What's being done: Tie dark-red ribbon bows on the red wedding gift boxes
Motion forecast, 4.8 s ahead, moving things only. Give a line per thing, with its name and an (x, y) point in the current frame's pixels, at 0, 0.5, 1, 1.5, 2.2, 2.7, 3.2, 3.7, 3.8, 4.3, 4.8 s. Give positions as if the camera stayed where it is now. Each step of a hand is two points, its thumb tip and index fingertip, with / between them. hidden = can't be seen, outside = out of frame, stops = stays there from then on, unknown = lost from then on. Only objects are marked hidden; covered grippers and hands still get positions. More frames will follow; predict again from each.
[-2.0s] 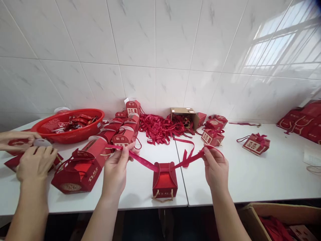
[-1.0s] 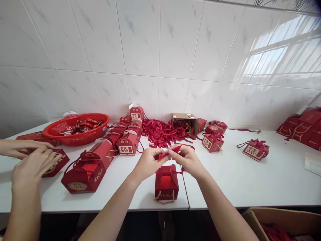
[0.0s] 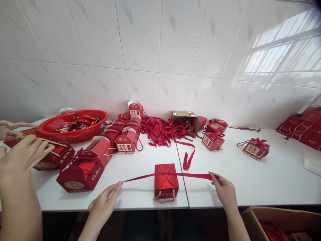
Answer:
red gift box with gold cord handles: (166, 181) (165, 182) (166, 183) (167, 184) (168, 190) (170, 189) (170, 191) (169, 188) (170, 188) (167, 191) (165, 190)
dark-red ribbon: (166, 174) (164, 175) (164, 174) (166, 176) (167, 175) (171, 173) (170, 177) (169, 179) (169, 178) (168, 181) (166, 180)
left hand: (123, 181)/(123, 184) (156, 173)/(152, 175) (159, 174)/(155, 176) (151, 175)/(151, 176) (164, 179)/(170, 181) (164, 181)/(173, 181) (165, 180)/(173, 185) (156, 180)/(160, 183) (158, 177)/(161, 184) (160, 176)/(155, 187) (154, 172)/(150, 181)
right hand: (210, 172)/(208, 172) (173, 174)/(172, 160) (167, 181)/(169, 167) (183, 179)/(189, 183) (166, 181)/(165, 184) (172, 185)/(173, 184) (173, 186)/(172, 186) (181, 182)/(180, 183) (181, 181)/(180, 181) (184, 185)/(182, 179) (180, 187)/(178, 174)

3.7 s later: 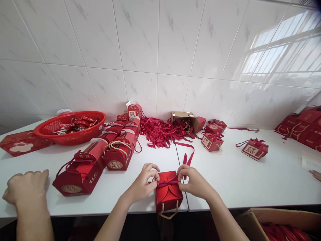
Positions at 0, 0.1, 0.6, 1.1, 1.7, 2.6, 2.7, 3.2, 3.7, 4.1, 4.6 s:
red gift box with gold cord handles: (169, 191) (169, 192) (166, 194) (164, 194) (219, 159) (240, 153) stops
dark-red ribbon: (168, 183) (168, 183) (167, 185) (165, 184) (219, 151) (241, 146) stops
red gift box with gold cord handles: (118, 155) (118, 155) (118, 155) (118, 155) (119, 153) (156, 179) (157, 178) (160, 175) (160, 177) stops
dark-red ribbon: (190, 155) (190, 155) (190, 155) (190, 155) (190, 155) (189, 154) (188, 156) (197, 160) (185, 155) stops
left hand: (155, 182)/(159, 186) (158, 180)/(160, 186) (159, 179)/(154, 190) (153, 174)/(150, 183) (126, 156)/(108, 150) (155, 176)/(147, 165) (156, 173)/(151, 166) (159, 187)/(162, 187) (158, 177)/(164, 171) (161, 173)/(166, 168) (162, 172)/(166, 171)
right hand: (181, 185)/(180, 186) (181, 183)/(180, 184) (183, 187)/(181, 181) (180, 190)/(177, 176) (213, 163)/(231, 157) (183, 156)/(185, 159) (184, 153)/(186, 157) (212, 151)/(214, 150) (176, 170)/(172, 171) (173, 171)/(170, 173) (170, 172)/(167, 173)

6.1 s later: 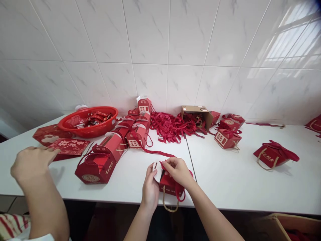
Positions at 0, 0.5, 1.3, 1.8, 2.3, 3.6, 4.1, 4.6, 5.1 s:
red gift box with gold cord handles: (170, 181) (172, 180) (180, 179) stops
dark-red ribbon: (180, 189) (182, 190) (171, 170) (175, 171) (181, 174) (180, 174) (176, 171) (177, 169) (190, 166)
left hand: (156, 169)/(157, 162) (158, 170)/(160, 167) (153, 167)/(153, 168) (164, 170)/(157, 177) (164, 172)/(161, 182) (156, 171)/(155, 183) (153, 171)/(154, 166) (138, 157)/(139, 153) (170, 141)/(170, 138)
right hand: (162, 163)/(163, 169) (161, 166)/(165, 175) (189, 168)/(187, 165) (191, 170)/(193, 170) (209, 168)/(219, 180) (204, 176)/(204, 185) (199, 177)/(197, 173) (216, 169)/(214, 166) (209, 140)/(205, 139)

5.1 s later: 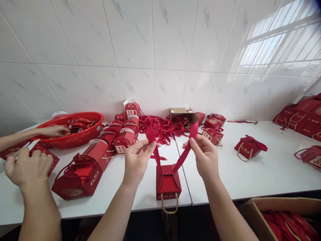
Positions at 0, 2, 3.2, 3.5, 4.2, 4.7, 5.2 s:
red gift box with gold cord handles: (168, 182) (168, 182) (168, 182) (171, 178) (172, 179) (174, 188) (172, 189)
dark-red ribbon: (176, 166) (168, 173) (171, 173) (171, 173) (171, 172) (172, 177) (172, 180)
left hand: (156, 143)/(156, 141) (145, 180)/(143, 178) (156, 166)/(159, 166) (164, 171)/(162, 163) (159, 185)/(156, 188) (167, 180)/(174, 182) (168, 181)/(172, 187)
right hand: (191, 140)/(188, 139) (193, 170)/(189, 166) (182, 172)/(181, 178) (181, 170)/(177, 178) (187, 170)/(184, 168) (169, 181)/(170, 184) (177, 188)/(176, 189)

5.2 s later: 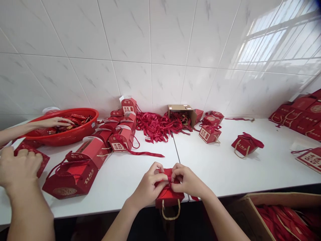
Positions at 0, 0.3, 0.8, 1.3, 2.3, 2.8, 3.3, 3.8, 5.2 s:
red gift box with gold cord handles: (169, 188) (169, 186) (235, 142) stops
dark-red ribbon: (169, 179) (168, 179) (237, 135) stops
red gift box with red cord handles: (121, 140) (121, 140) (121, 140) (121, 137) (149, 169) (146, 174) (145, 174) (147, 170) (159, 176)
dark-red ribbon: (146, 153) (146, 153) (146, 153) (146, 153) (177, 182) (215, 184) (268, 186) (225, 184) (182, 185)
left hand: (165, 179)/(169, 185) (156, 176)/(157, 181) (148, 172)/(150, 172) (128, 141)/(114, 134) (153, 181)/(140, 167) (146, 185)/(123, 168) (125, 170)/(133, 162) (142, 177)/(133, 165) (173, 185)/(174, 165)
right hand: (174, 186)/(174, 187) (183, 181)/(184, 184) (182, 199)/(177, 167) unknown

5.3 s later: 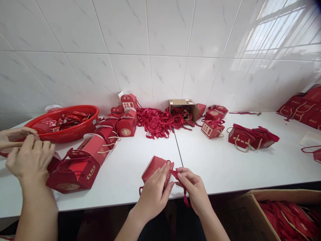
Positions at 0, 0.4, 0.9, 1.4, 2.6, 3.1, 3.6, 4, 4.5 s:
red gift box with red cord handles: (156, 173) (156, 175) (161, 178) (159, 176) (162, 182) (163, 182) (163, 182) (165, 180) (167, 180)
dark-red ribbon: (181, 182) (175, 174) (172, 176) (184, 172) (157, 169) (157, 167) (158, 168) (149, 171) (168, 173)
left hand: (172, 182)/(174, 162) (172, 186)/(171, 162) (169, 189)/(159, 157) (160, 165)/(145, 151) (151, 174)/(144, 159) (147, 177)/(148, 164) (150, 166)/(151, 169) (131, 172)/(130, 171) (158, 168)/(153, 170)
right hand: (180, 173)/(177, 180) (173, 172)/(173, 180) (173, 167)/(170, 168) (200, 170)/(196, 168) (159, 172)/(158, 177) (159, 170)/(158, 173) (157, 170)/(159, 170) (186, 167)/(185, 164) (175, 169)/(178, 162)

